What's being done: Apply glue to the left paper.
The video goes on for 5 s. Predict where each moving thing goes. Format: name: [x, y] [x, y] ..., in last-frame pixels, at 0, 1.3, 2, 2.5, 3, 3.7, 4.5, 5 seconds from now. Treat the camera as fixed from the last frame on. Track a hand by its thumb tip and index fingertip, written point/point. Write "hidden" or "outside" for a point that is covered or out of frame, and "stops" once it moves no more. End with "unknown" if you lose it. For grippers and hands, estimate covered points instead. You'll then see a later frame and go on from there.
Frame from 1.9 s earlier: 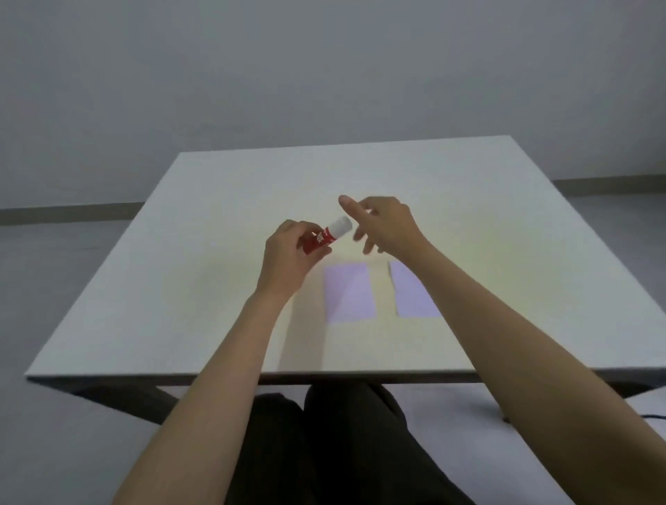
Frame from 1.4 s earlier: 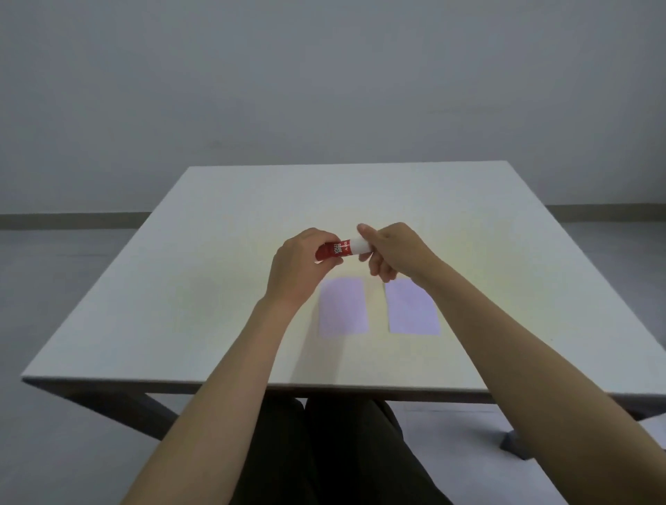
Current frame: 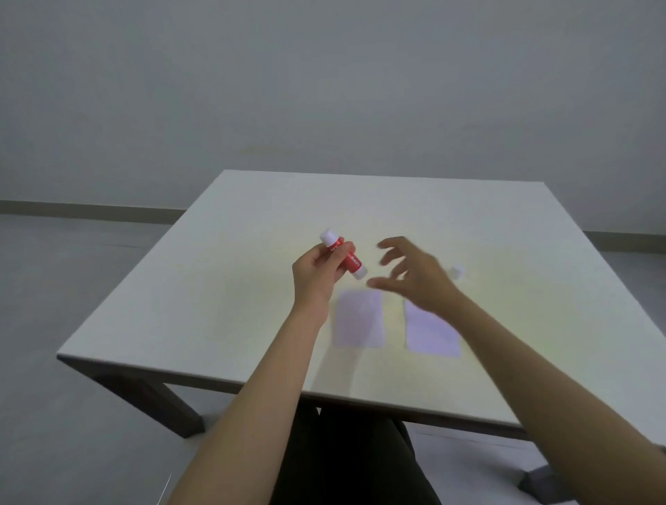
red and white glue stick: [344, 255] [367, 247] [378, 261] [384, 284] [369, 316] [395, 303] [404, 300] [378, 289]
left hand: [349, 248]/[350, 248] [365, 240]/[370, 236] [375, 258]/[381, 250] [344, 335]/[343, 284] [343, 341]/[346, 287] stops
right hand: [368, 282]/[378, 251] [385, 245]/[375, 256] [400, 249]/[385, 288] [392, 284]/[391, 282] [376, 317]/[373, 310] [405, 310]/[397, 301] [412, 302]/[403, 294] [386, 288]/[381, 279]

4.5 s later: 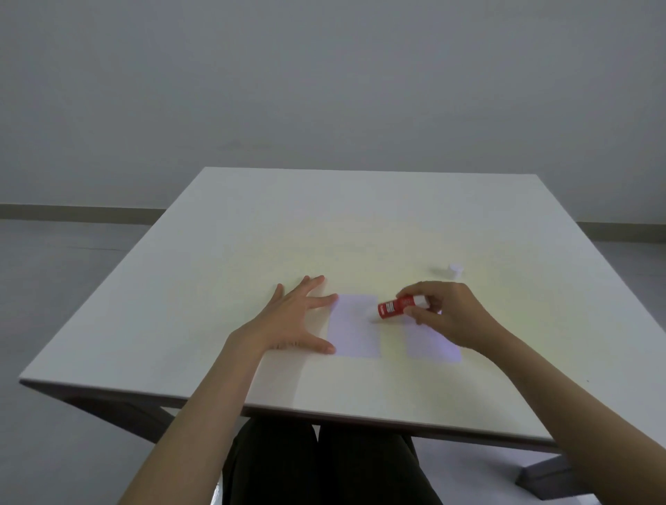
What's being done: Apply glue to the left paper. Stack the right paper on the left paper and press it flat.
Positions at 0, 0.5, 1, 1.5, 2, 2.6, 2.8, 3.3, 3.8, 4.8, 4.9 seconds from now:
red and white glue stick: [400, 306] [372, 295] [381, 305] [398, 292] [378, 293] [302, 232] [308, 245] stops
pale purple paper sheet: [354, 326] [354, 326] [354, 326] [354, 326] [354, 326] [354, 326] [354, 326] [354, 326] [356, 316] [417, 271] [421, 269]
left hand: [334, 350]/[336, 293] [334, 351]/[337, 292] [334, 350]/[336, 292] [334, 344]/[338, 292] [378, 297]/[389, 288] [306, 232]/[307, 247] [309, 243]/[311, 255] [313, 254]/[313, 254] [292, 256]/[251, 241] [400, 279]/[399, 284] [402, 275]/[400, 282]
right hand: [408, 308]/[399, 299] [380, 294]/[375, 284] [390, 307]/[381, 296] [414, 298]/[402, 292] [392, 297]/[366, 302] [446, 307]/[433, 300] [434, 318]/[422, 313] [349, 334]/[343, 331] [358, 369]/[353, 368] [461, 282]/[451, 285] [463, 277]/[456, 292]

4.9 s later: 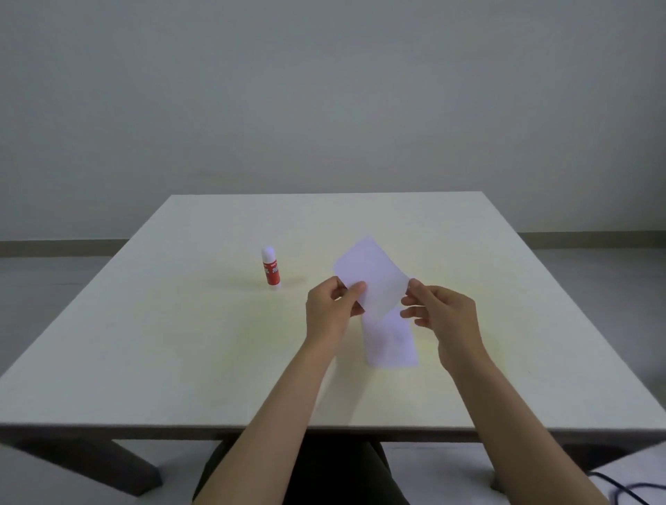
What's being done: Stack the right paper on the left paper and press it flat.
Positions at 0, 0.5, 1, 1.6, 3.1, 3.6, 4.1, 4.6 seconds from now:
pale purple paper sheet: [370, 278] [382, 275] [386, 314] [393, 317] [390, 335] [347, 337] stops
left hand: [359, 286]/[358, 293] [361, 277]/[360, 277] [367, 307]/[358, 314] [374, 310]/[365, 319] [370, 327]/[365, 311] [377, 355]/[374, 305] stops
right hand: [411, 284]/[405, 298] [415, 302]/[415, 311] [413, 321]/[414, 328] [415, 320]/[416, 328] [420, 340]/[419, 337] [412, 335]/[405, 332] [405, 324]/[382, 304] [415, 329]/[390, 306]

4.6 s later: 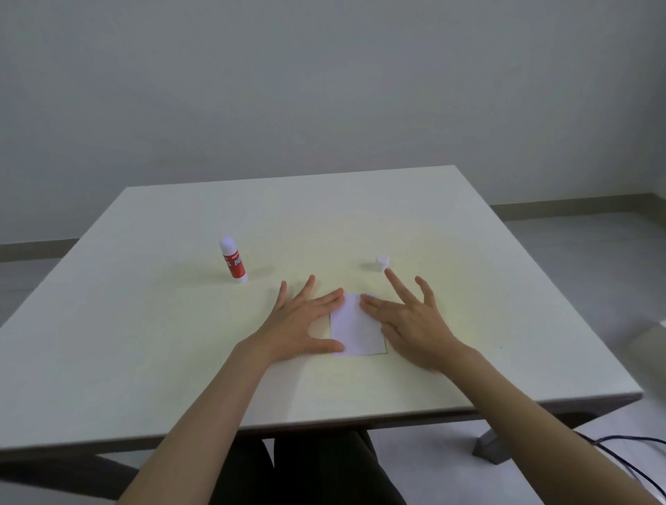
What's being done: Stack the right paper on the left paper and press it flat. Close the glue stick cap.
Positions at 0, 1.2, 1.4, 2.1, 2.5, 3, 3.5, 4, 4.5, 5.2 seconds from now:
red and white glue stick: [234, 260] [234, 260] [234, 260] [234, 260] [234, 260] [234, 260] [234, 260] [234, 259] [309, 272] [311, 280]
left hand: [345, 344]/[343, 290] [305, 351]/[307, 297] [307, 351]/[307, 297] [306, 353]/[306, 295] [306, 352]/[306, 295] [306, 352]/[306, 295] [247, 265]/[208, 249] [239, 258]/[237, 273] [311, 272]/[322, 262] [316, 280]/[322, 272]
right hand: [387, 313]/[361, 292] [365, 376]/[325, 358] [366, 324]/[331, 305] [326, 348]/[295, 331] [346, 364]/[309, 347] [372, 379]/[332, 354] [339, 361]/[330, 366] [325, 340]/[313, 342] [312, 302]/[296, 304] [311, 310]/[303, 313]

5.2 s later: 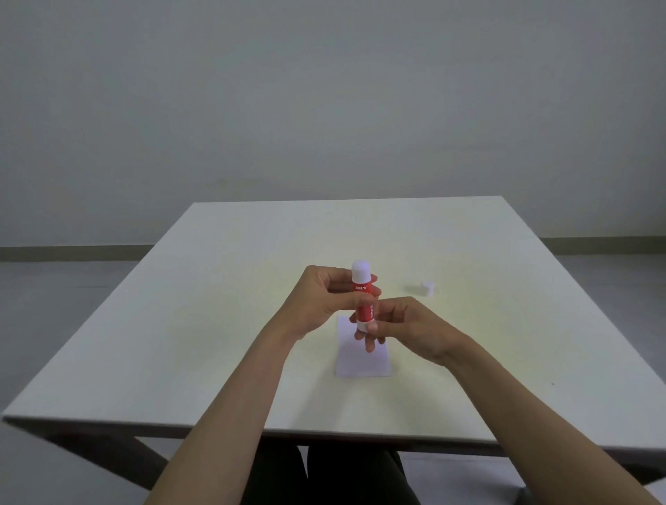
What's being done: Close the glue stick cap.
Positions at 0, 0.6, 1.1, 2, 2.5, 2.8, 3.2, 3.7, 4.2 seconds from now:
red and white glue stick: [363, 297] [360, 299] [351, 288] [323, 279] [327, 285] [330, 292] [331, 297] [310, 278] [306, 285]
white glue stick cap: [427, 288] [427, 288] [427, 288] [388, 283] [363, 279] [352, 286] [350, 290] [309, 264] [305, 272]
left hand: [369, 296]/[375, 289] [366, 297]/[373, 285] [357, 284]/[362, 267] [335, 282]/[332, 270] [343, 284]/[337, 278] [343, 295]/[341, 284] [344, 299]/[343, 288] [323, 280]/[307, 280] [318, 284]/[300, 285]
right hand: [361, 325]/[354, 326] [357, 327]/[350, 331] [350, 321]/[337, 322] [418, 290]/[423, 259] [358, 285]/[359, 275] [351, 290]/[349, 280] [347, 281]/[347, 287] [379, 268]/[379, 303] [381, 304]/[385, 325]

